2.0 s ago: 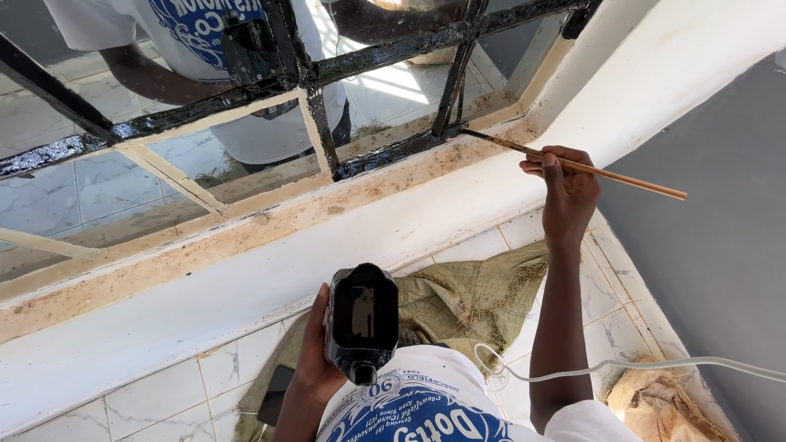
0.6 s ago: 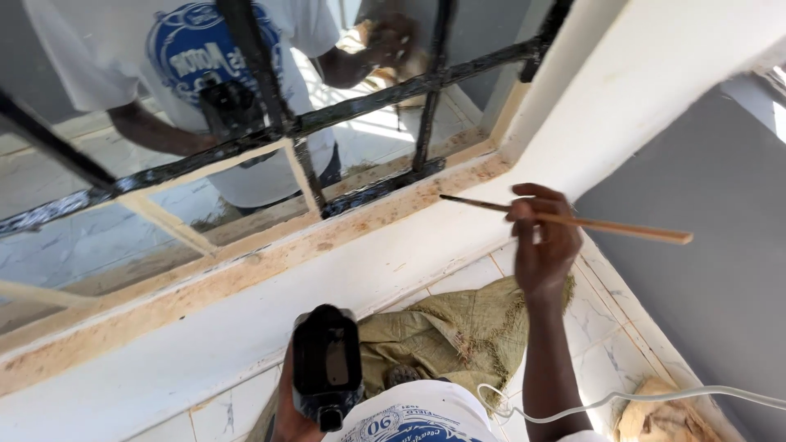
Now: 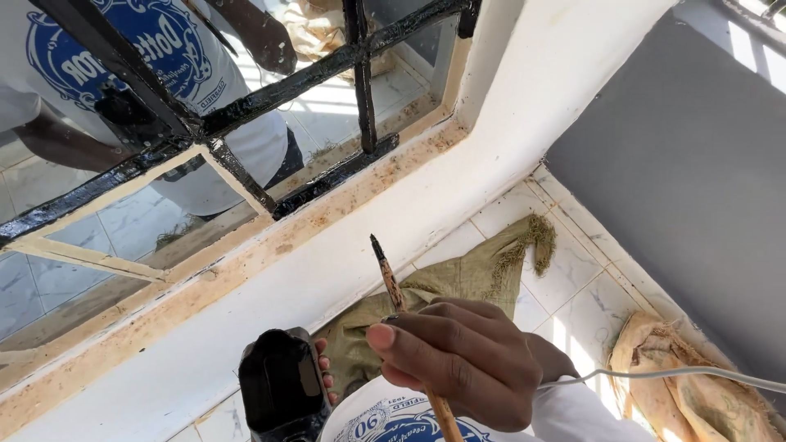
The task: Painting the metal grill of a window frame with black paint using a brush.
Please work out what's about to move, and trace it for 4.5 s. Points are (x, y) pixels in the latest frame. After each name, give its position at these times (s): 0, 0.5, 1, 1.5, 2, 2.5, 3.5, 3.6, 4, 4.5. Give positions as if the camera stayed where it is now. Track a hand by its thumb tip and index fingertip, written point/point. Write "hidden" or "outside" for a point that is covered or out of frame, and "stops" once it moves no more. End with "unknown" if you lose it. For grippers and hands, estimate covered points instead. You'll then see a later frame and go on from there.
thin wooden paintbrush: (420, 349) (427, 349) (442, 304) (514, 144) (511, 133) (504, 138) (442, 313) (419, 314) (416, 296) (473, 262)
black plastic paint container: (284, 386) (287, 379) (297, 378) (304, 378) (294, 378) (302, 372) (340, 349) (342, 352) (340, 352) (332, 345)
left hand: (264, 347)/(319, 341) (269, 349)/(323, 339) (274, 342)/(328, 332) (280, 337)/(322, 332) (273, 340)/(326, 338) (284, 329)/(332, 333) (281, 330)/(331, 311) (284, 330)/(332, 319) (285, 335)/(329, 322) (279, 336)/(323, 318)
right hand: (373, 373)/(379, 338) (389, 375)/(396, 357) (398, 270)/(394, 251) (503, 138)/(482, 143) (494, 128)/(475, 131) (492, 135)/(472, 137) (396, 328)/(386, 325) (373, 331)/(367, 328) (378, 316)/(369, 318) (465, 264)/(447, 274)

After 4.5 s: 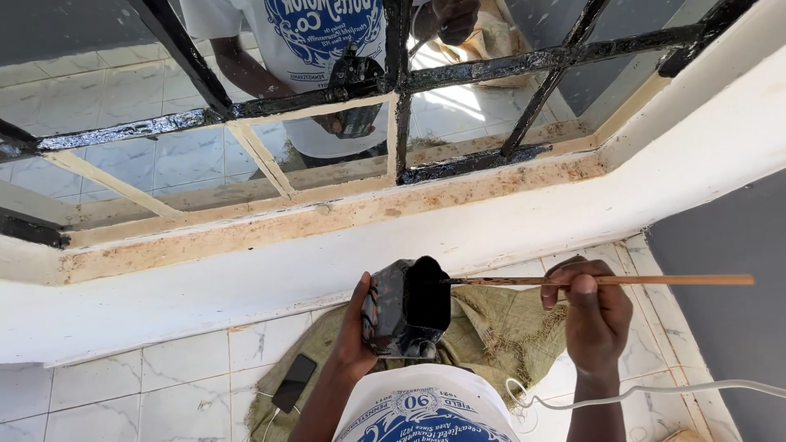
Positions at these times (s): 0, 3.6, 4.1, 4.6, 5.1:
thin wooden paintbrush: (597, 280) (678, 205) (662, 206) (659, 210) (658, 198)
black plastic paint container: (407, 309) hidden hidden (389, 322) (391, 324)
right hand: (587, 279)/(561, 282) (678, 201)/(687, 182) (662, 203)/(669, 184) (649, 202)/(662, 188) (651, 190)/(666, 174)

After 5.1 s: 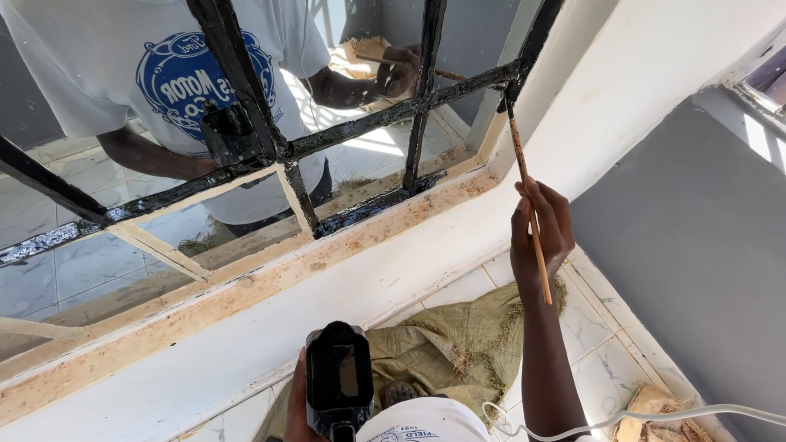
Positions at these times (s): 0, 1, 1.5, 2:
right hand: (521, 196)/(528, 181) (510, 210)/(514, 195) (517, 208)/(521, 195) (523, 202)/(529, 187)

